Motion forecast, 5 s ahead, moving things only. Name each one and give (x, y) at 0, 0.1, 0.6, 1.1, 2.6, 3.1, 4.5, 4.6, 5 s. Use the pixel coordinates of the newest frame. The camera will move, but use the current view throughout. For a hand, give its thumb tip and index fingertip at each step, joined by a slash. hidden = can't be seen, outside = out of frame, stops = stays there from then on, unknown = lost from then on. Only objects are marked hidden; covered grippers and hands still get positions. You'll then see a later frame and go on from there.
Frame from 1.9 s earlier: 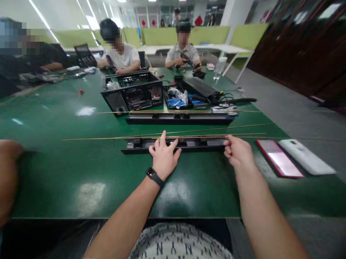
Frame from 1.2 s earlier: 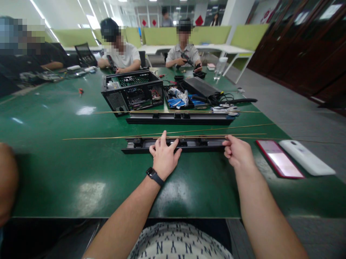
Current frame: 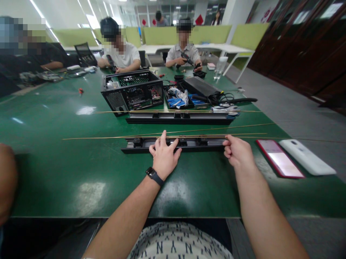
long thin brass rod: (231, 137) (231, 138) (235, 138) (235, 138) (238, 137) (238, 137) (228, 137) stops

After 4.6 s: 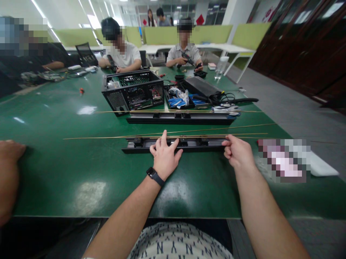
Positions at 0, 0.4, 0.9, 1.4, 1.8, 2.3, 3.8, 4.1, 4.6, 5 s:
long thin brass rod: (232, 137) (230, 137) (228, 137) (224, 137) (228, 136) (224, 136) (207, 138) (198, 137) (190, 137) (188, 137)
right hand: (226, 135)/(227, 137) (223, 135)/(224, 137) (218, 133)/(219, 138) (215, 133)/(216, 139) (222, 135)/(222, 137) (223, 135)/(222, 136) (220, 133)/(221, 137) (212, 133)/(214, 138) (214, 133)/(213, 138) (219, 131)/(219, 139)

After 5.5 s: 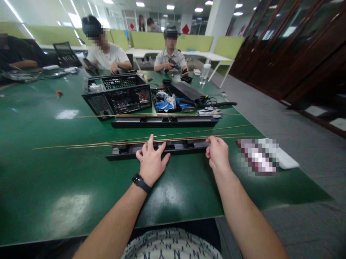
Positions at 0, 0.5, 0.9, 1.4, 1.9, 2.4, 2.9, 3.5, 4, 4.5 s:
long thin brass rod: (171, 140) (164, 141) (161, 141) (156, 142) (150, 142) (150, 142) (145, 143) (141, 143) (140, 143) (138, 143)
right hand: (209, 135)/(210, 138) (204, 135)/(204, 138) (206, 135)/(205, 138) (205, 135)/(205, 139) (200, 135)/(199, 139) (205, 134)/(205, 138) (204, 135)/(204, 138) stops

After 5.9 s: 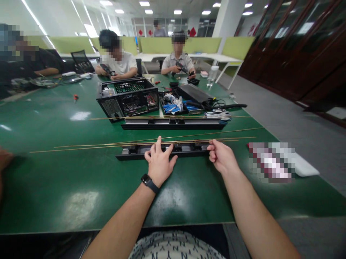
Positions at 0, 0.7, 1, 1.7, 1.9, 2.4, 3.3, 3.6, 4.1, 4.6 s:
long thin brass rod: (139, 145) (135, 145) (135, 145) (132, 145) (131, 145) (131, 145) (131, 145) (131, 145) (131, 145) (135, 145)

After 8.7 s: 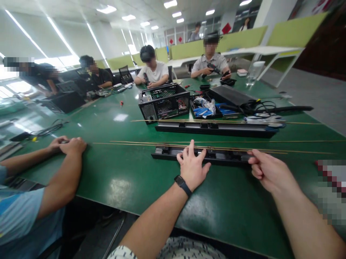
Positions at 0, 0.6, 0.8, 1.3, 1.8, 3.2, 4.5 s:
long thin brass rod: (172, 147) (171, 147) (167, 146) (165, 146) (167, 146) (170, 147) (174, 147)
right hand: (250, 148)/(251, 153) (251, 148)/(251, 153) (249, 147)/(249, 153) (250, 147)/(248, 153) (253, 149)/(252, 153) (254, 148)/(253, 152) (260, 147)/(259, 152)

